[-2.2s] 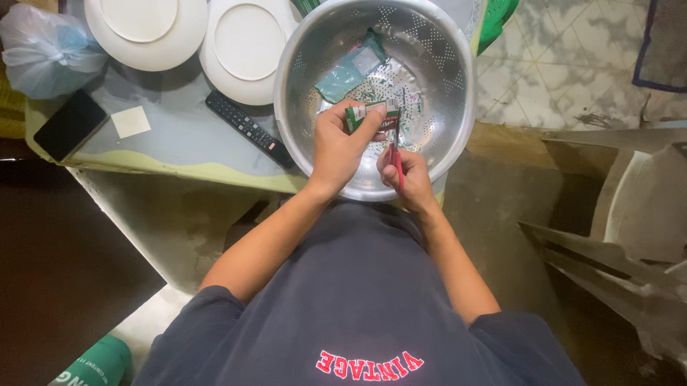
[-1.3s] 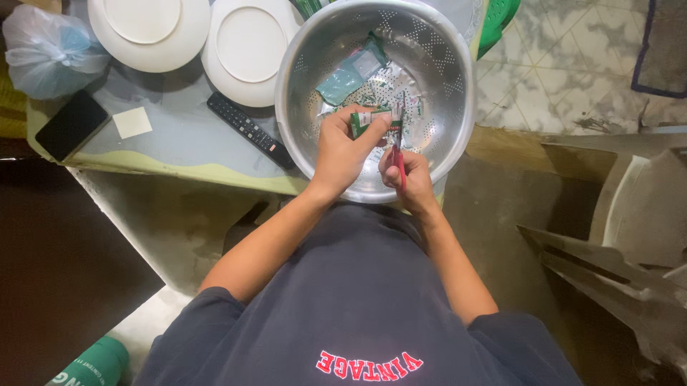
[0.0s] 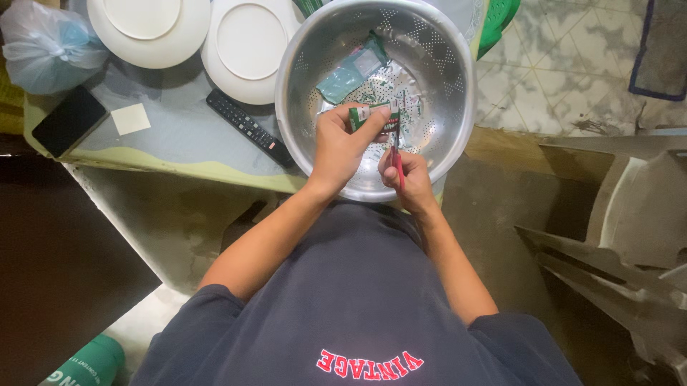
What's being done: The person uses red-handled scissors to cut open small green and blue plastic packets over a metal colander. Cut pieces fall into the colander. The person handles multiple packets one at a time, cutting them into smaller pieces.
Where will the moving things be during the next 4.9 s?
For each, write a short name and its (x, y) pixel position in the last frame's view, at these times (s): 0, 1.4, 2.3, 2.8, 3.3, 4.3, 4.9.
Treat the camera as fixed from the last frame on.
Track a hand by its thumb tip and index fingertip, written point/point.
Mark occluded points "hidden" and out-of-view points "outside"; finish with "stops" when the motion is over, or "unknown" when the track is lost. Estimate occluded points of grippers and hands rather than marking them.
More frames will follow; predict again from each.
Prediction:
left hand: (383, 111)/(385, 118) (388, 121)/(390, 129) (385, 122)/(385, 128) (381, 115)/(376, 124) (382, 115)/(385, 112) (380, 118)/(384, 125) (387, 124)/(387, 132)
right hand: (388, 170)/(392, 178) (393, 170)/(390, 176) (396, 174)/(389, 178) (389, 176)/(379, 166) (387, 181)/(378, 167) (394, 180)/(386, 177) (396, 169)/(388, 172)

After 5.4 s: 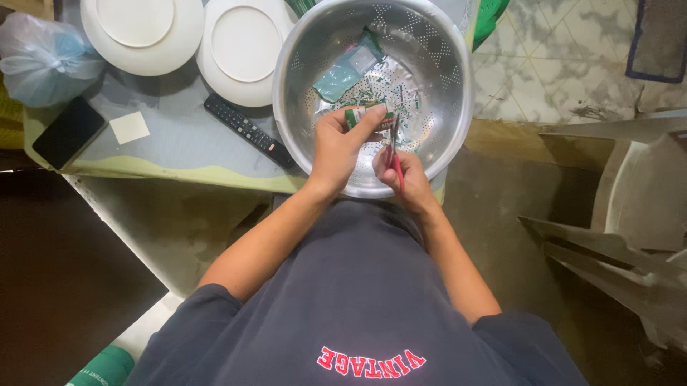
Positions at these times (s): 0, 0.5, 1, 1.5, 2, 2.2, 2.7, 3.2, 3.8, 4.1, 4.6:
left hand: (378, 110)/(385, 116) (381, 112)/(387, 121) (388, 117)/(388, 128) (388, 120)/(389, 130) (386, 120)/(384, 136) (383, 114)/(385, 126) (383, 110)/(385, 117) (384, 112)/(384, 109) (386, 116)/(383, 122) (390, 122)/(387, 122) (387, 119)/(387, 127)

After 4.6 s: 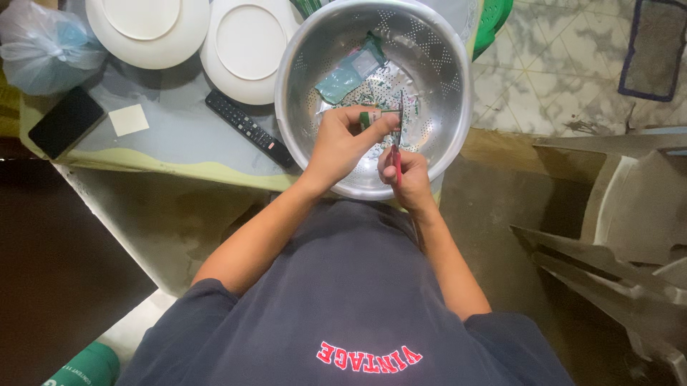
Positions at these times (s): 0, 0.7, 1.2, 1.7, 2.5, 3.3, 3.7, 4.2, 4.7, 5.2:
left hand: (392, 123)/(391, 130) (385, 115)/(390, 121) (385, 112)/(385, 120) (385, 111)/(386, 122) (390, 120)/(387, 132) (383, 112)/(386, 119) (386, 120)/(391, 104) (387, 120)/(387, 120) (389, 120)/(382, 130) (389, 124)/(385, 134)

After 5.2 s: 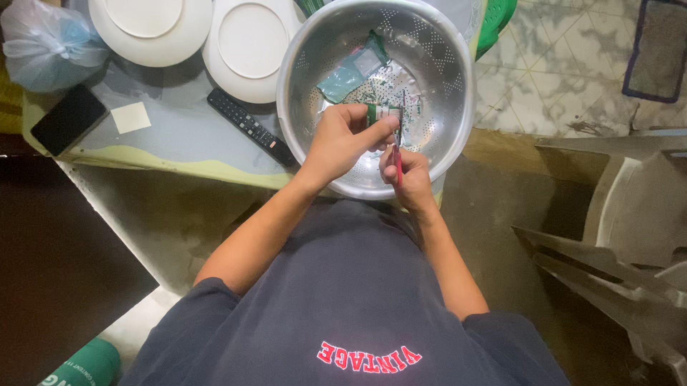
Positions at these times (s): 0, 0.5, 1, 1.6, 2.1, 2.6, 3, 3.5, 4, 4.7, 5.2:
left hand: (392, 123)/(387, 133) (391, 121)/(391, 129) (386, 113)/(390, 118) (385, 112)/(388, 119) (386, 111)/(381, 129) (390, 120)/(382, 137) (391, 123)/(382, 139) (393, 124)/(382, 142) (385, 113)/(383, 126) (385, 112)/(389, 122) (389, 115)/(393, 113)
right hand: (389, 171)/(392, 176) (394, 162)/(390, 172) (385, 174)/(387, 176) (382, 171)/(386, 173) (380, 167)/(385, 175) (387, 171)/(390, 174) (390, 171)/(390, 174) (392, 170)/(393, 174) (383, 174)/(386, 172) (370, 166)/(394, 166) (379, 167)/(387, 169)

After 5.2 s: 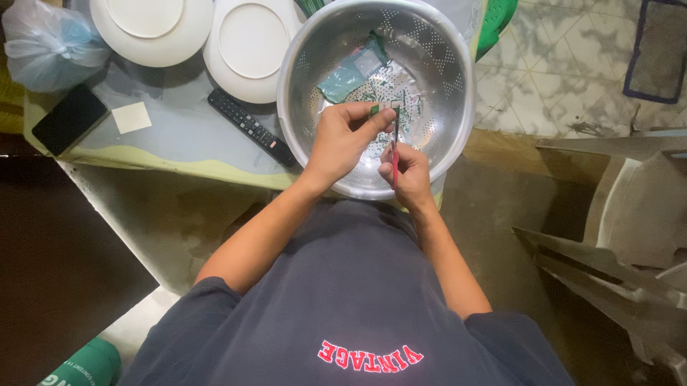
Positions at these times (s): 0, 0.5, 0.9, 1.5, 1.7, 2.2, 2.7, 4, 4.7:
left hand: (390, 115)/(394, 113) (389, 113)/(390, 118) (392, 121)/(392, 133) (394, 122)/(383, 143) (394, 122)/(385, 141) (397, 125)/(388, 144) (395, 124)/(389, 141) (390, 129)/(387, 109) (390, 117)/(388, 118)
right hand: (380, 167)/(388, 169) (381, 166)/(388, 173) (391, 171)/(391, 172) (389, 172)/(386, 166) (388, 171)/(391, 171) (397, 174)/(392, 170) (386, 163)/(392, 170) (386, 177)/(392, 174) (384, 173)/(394, 175)

